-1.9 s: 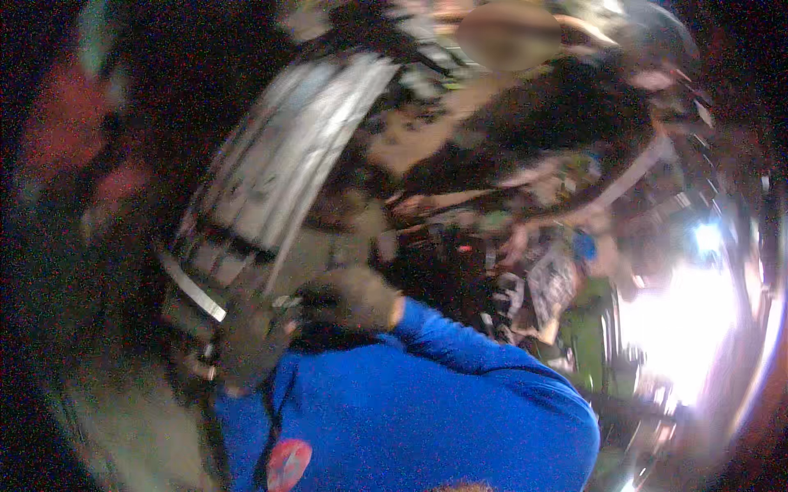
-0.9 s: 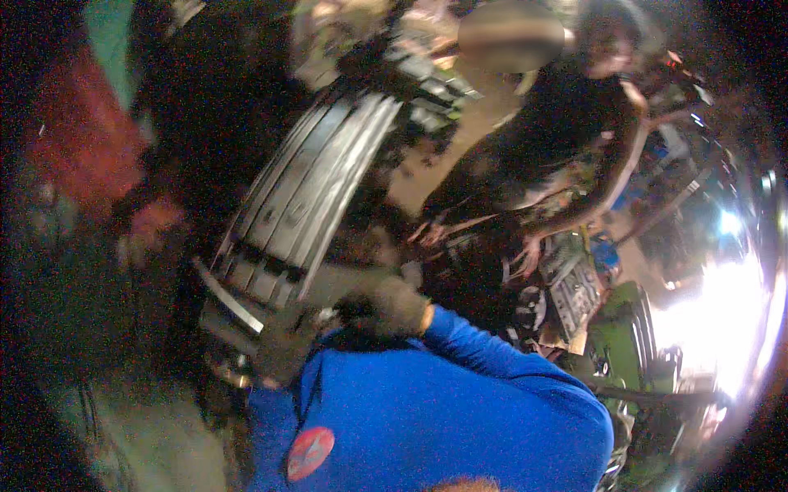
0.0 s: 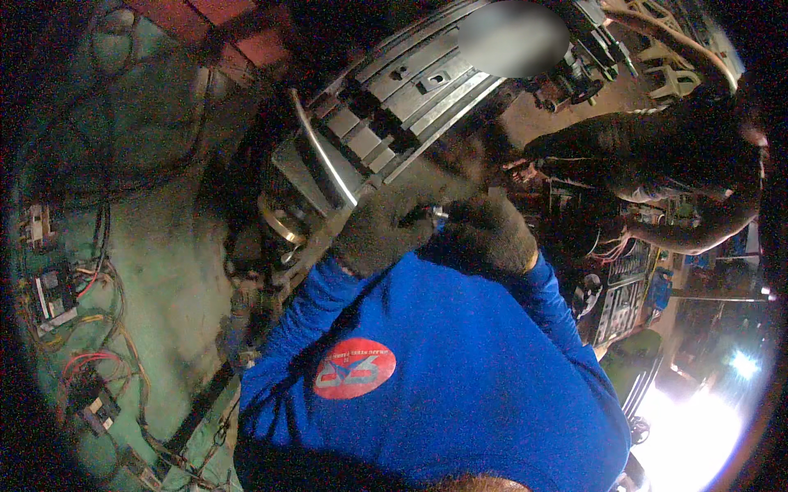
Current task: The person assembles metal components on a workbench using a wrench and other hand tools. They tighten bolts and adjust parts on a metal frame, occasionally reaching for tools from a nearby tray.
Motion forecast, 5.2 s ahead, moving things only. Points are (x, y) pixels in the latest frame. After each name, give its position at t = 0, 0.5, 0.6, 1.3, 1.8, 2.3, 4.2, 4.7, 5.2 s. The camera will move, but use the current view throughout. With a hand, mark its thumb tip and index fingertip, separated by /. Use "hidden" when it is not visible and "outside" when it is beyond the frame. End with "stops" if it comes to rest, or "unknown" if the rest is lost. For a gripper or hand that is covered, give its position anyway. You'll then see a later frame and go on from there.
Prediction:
threaded steel stud with nut: (440, 214) (506, 81) (550, 62) (496, 35) (515, 39) stops
left hand: (427, 224)/(433, 198) (417, 176)/(407, 144) (423, 161)/(411, 137) (529, 135)/(516, 113) (504, 79)/(494, 59) (616, 216)/(621, 197) (689, 53)/(691, 45) (643, 205)/(634, 204) (603, 231)/(611, 211)
right hand: (446, 239)/(444, 214) (497, 92)/(499, 85) (543, 68)/(545, 56) (493, 45)/(496, 44) (518, 79)/(511, 75) (597, 207)/(604, 205) (639, 216)/(636, 216) (631, 204)/(629, 194) (602, 233)/(612, 228)

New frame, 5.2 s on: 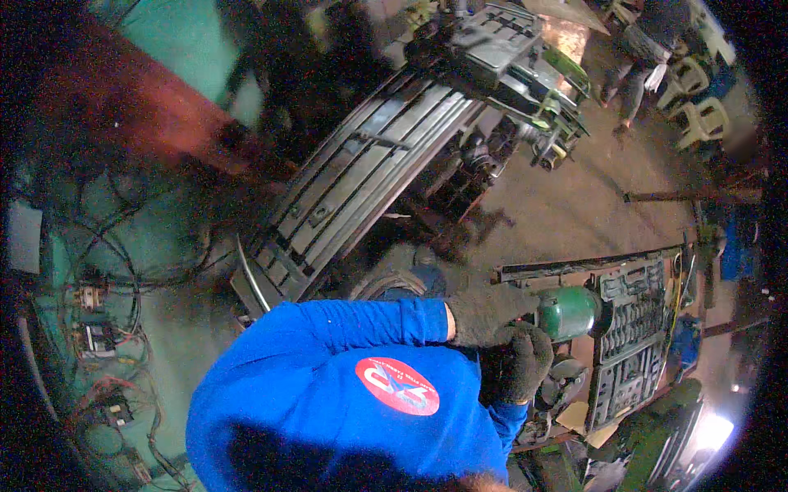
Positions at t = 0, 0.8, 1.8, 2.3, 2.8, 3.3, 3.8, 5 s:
threaded steel stud with nut: (384, 143) (384, 143) (384, 143) (384, 143) (378, 140) (388, 141) (382, 251) (379, 242)
left hand: (513, 333)/(534, 304) (383, 261)/(396, 245) (378, 253)/(378, 241) (379, 251)/(374, 241) (339, 276)/(332, 266) (298, 282)/(292, 268) (312, 215)/(302, 204) (368, 237)/(370, 232)
right hand: (503, 338)/(511, 333) (426, 259)/(429, 251) (401, 180)/(401, 174) (401, 159)/(400, 151) (382, 143)/(392, 138) (395, 152)/(406, 144) (391, 266)/(394, 263) (407, 256)/(399, 243)

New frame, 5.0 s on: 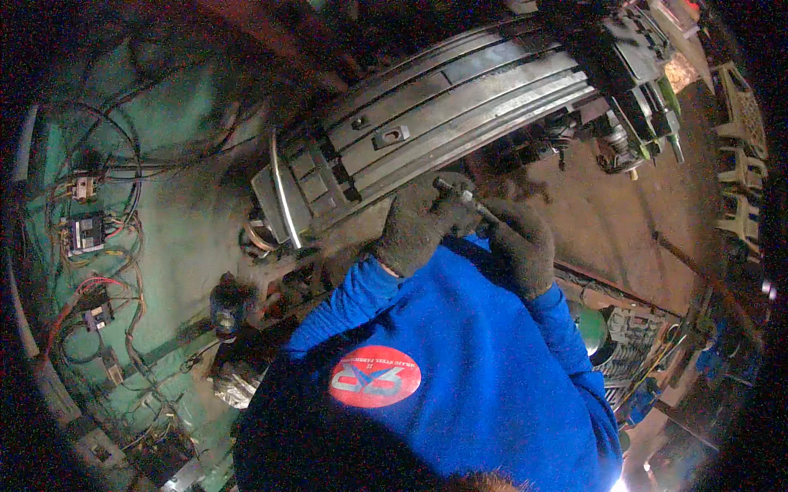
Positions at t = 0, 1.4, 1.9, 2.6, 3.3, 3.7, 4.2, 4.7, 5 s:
threaded steel stud with nut: (478, 204) (489, 183) (536, 186) (608, 205) (603, 200) (632, 206) (603, 188) (535, 180) (483, 187)
slotted steel clamp block: (390, 137) (401, 142) (443, 138) (535, 151) (534, 153) (559, 148) (536, 146) (495, 161) (452, 178)
left hand: (469, 194)/(467, 185) (396, 148)/(386, 127) (448, 144)/(440, 125) (535, 169)/(534, 142) (537, 167)/(535, 160) (562, 177)/(565, 160) (547, 178)/(565, 151) (490, 185)/(488, 154) (437, 187)/(440, 172)
right hand: (491, 226)/(484, 206) (501, 214)/(501, 205) (538, 213)/(534, 202) (586, 232)/(590, 217) (573, 214)/(575, 192) (600, 219)/(608, 185) (581, 205)/(617, 164) (508, 187)/(519, 171) (488, 180)/(471, 174)

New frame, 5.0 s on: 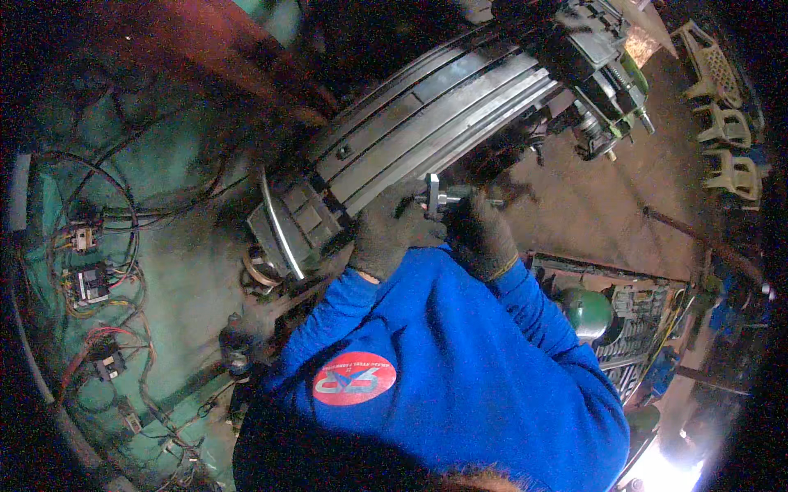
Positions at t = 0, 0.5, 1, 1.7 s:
threaded steel stud with nut: (461, 200) (430, 218) (479, 227) (568, 227)
slotted steel clamp block: (432, 197) (410, 215) (466, 218) (549, 209)
small steel T-slot nut: (343, 151) (343, 151) (338, 149) (540, 212)
left hand: (420, 208)/(420, 193) (389, 212)/(384, 194) (348, 152)/(337, 134) (532, 216)/(531, 193)
right hand: (466, 194)/(449, 191) (441, 212)/(420, 205) (504, 228)/(473, 216) (556, 239)/(561, 217)

